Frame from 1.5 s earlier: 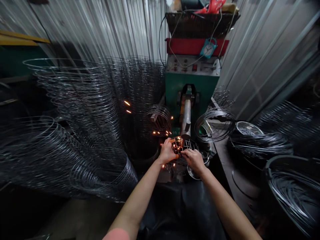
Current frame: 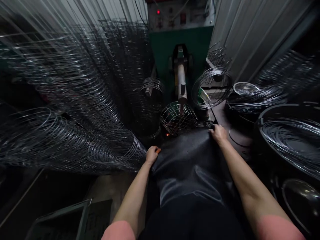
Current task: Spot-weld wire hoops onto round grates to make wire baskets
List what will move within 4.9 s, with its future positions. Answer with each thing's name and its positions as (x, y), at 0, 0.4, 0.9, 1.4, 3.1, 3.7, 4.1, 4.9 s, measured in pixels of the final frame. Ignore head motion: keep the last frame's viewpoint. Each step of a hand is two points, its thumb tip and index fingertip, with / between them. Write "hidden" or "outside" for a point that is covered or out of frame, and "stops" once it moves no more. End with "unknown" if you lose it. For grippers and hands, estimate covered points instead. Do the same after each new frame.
bunch of small metal clips: hidden hidden hidden hidden hidden (274, 180) (221, 155) (242, 153)
left hand: (159, 149)/(158, 150) (160, 146)/(158, 140) (170, 179)/(169, 168) (159, 159)/(160, 153) (165, 154)/(162, 151) (167, 153)/(165, 150) (165, 154)/(164, 150) (170, 138)/(160, 129)
right hand: (211, 129)/(212, 127) (189, 156)/(188, 146) (197, 156)/(195, 149) (291, 190)/(288, 189) (317, 201)/(314, 202) (272, 179)/(266, 177) (220, 154)/(219, 154) (240, 150)/(242, 150)

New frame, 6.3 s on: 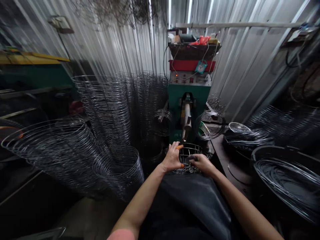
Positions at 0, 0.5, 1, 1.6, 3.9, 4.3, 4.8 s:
round wire grid basket: (189, 159) (186, 156) (185, 155) (183, 152) (183, 148) (182, 154) (183, 152)
bunch of small metal clips: (193, 159) (191, 157) (188, 156) (185, 155) (207, 180) (209, 185) (196, 141)
left hand: (183, 165)/(182, 146) (183, 162)/(182, 143) (182, 161)/(180, 144) (180, 158)/(180, 142) (182, 148)/(180, 136) (182, 154)/(180, 140) (180, 138)/(178, 137)
right hand: (189, 161)/(188, 162) (188, 156)/(184, 156) (186, 160)/(183, 155) (186, 157)/(182, 156) (203, 175)/(201, 178) (203, 181)/(201, 184) (194, 140)/(192, 141)

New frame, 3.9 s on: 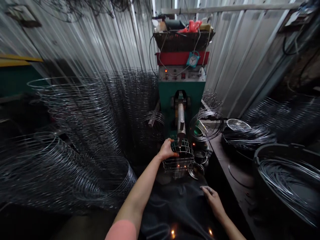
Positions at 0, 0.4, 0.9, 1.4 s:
round wire grid basket: (178, 155) (178, 163) (178, 161) (177, 157)
bunch of small metal clips: (209, 191) (210, 197) (193, 146) hidden
left hand: (178, 155)/(175, 141) (178, 163)/(175, 146) (175, 144)/(173, 142) (174, 140)/(173, 139)
right hand: (203, 187)/(201, 189) (203, 194)/(201, 196) (191, 146)/(189, 146) unknown

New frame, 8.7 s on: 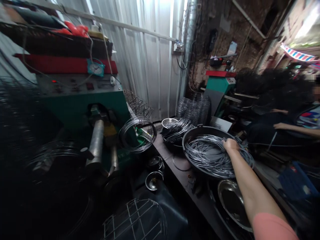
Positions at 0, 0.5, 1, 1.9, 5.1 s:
round wire grid basket: (136, 221) (136, 221) outside outside outside
wire hoop: (213, 153) hidden hidden outside hidden

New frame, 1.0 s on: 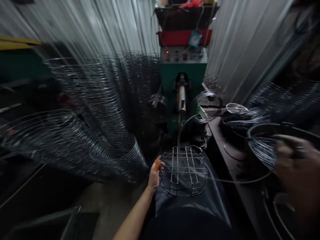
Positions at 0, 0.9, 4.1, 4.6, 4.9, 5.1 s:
round wire grid basket: (183, 171) (183, 171) (179, 149) stops
bunch of small metal clips: hidden (207, 165) hidden hidden hidden (200, 132)
wire hoop: hidden (183, 169) hidden hidden hidden (196, 165)
flat round wire grate: hidden hidden hidden (155, 113) (141, 115) (149, 124)
left hand: (160, 160)/(160, 156) (161, 162)/(161, 157) (168, 125)/(166, 120) (160, 125)/(160, 124) (139, 110)/(136, 104) unknown

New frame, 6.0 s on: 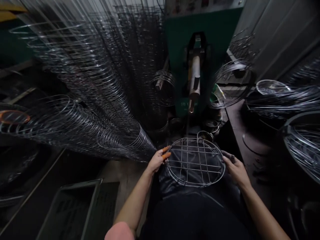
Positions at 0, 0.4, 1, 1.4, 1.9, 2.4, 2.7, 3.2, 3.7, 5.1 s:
bunch of small metal clips: (231, 159) (229, 162) (225, 162) (224, 166) (223, 167) (235, 157) (229, 149) (227, 156) (225, 159) (230, 169)
flat round wire grate: (195, 161) (194, 161) (193, 161) (192, 162) (192, 161) (146, 125) (179, 141) (193, 160) (193, 161) (191, 162)
left hand: (172, 153)/(171, 147) (171, 155)/(170, 147) (170, 157)/(170, 148) (167, 164)/(169, 151) (173, 178)/(167, 148) (133, 138)/(133, 131) (145, 143)/(150, 138) (170, 149)/(169, 144) (171, 152)/(170, 145) (197, 147)/(197, 134)
right hand: (222, 156)/(220, 152) (221, 159)/(219, 152) (218, 160)/(216, 153) (217, 163)/(215, 156) (218, 165)/(216, 157) (227, 152)/(224, 145) (221, 146)/(219, 136) (220, 154)/(217, 147) (218, 157)/(216, 150) (228, 164)/(228, 162)

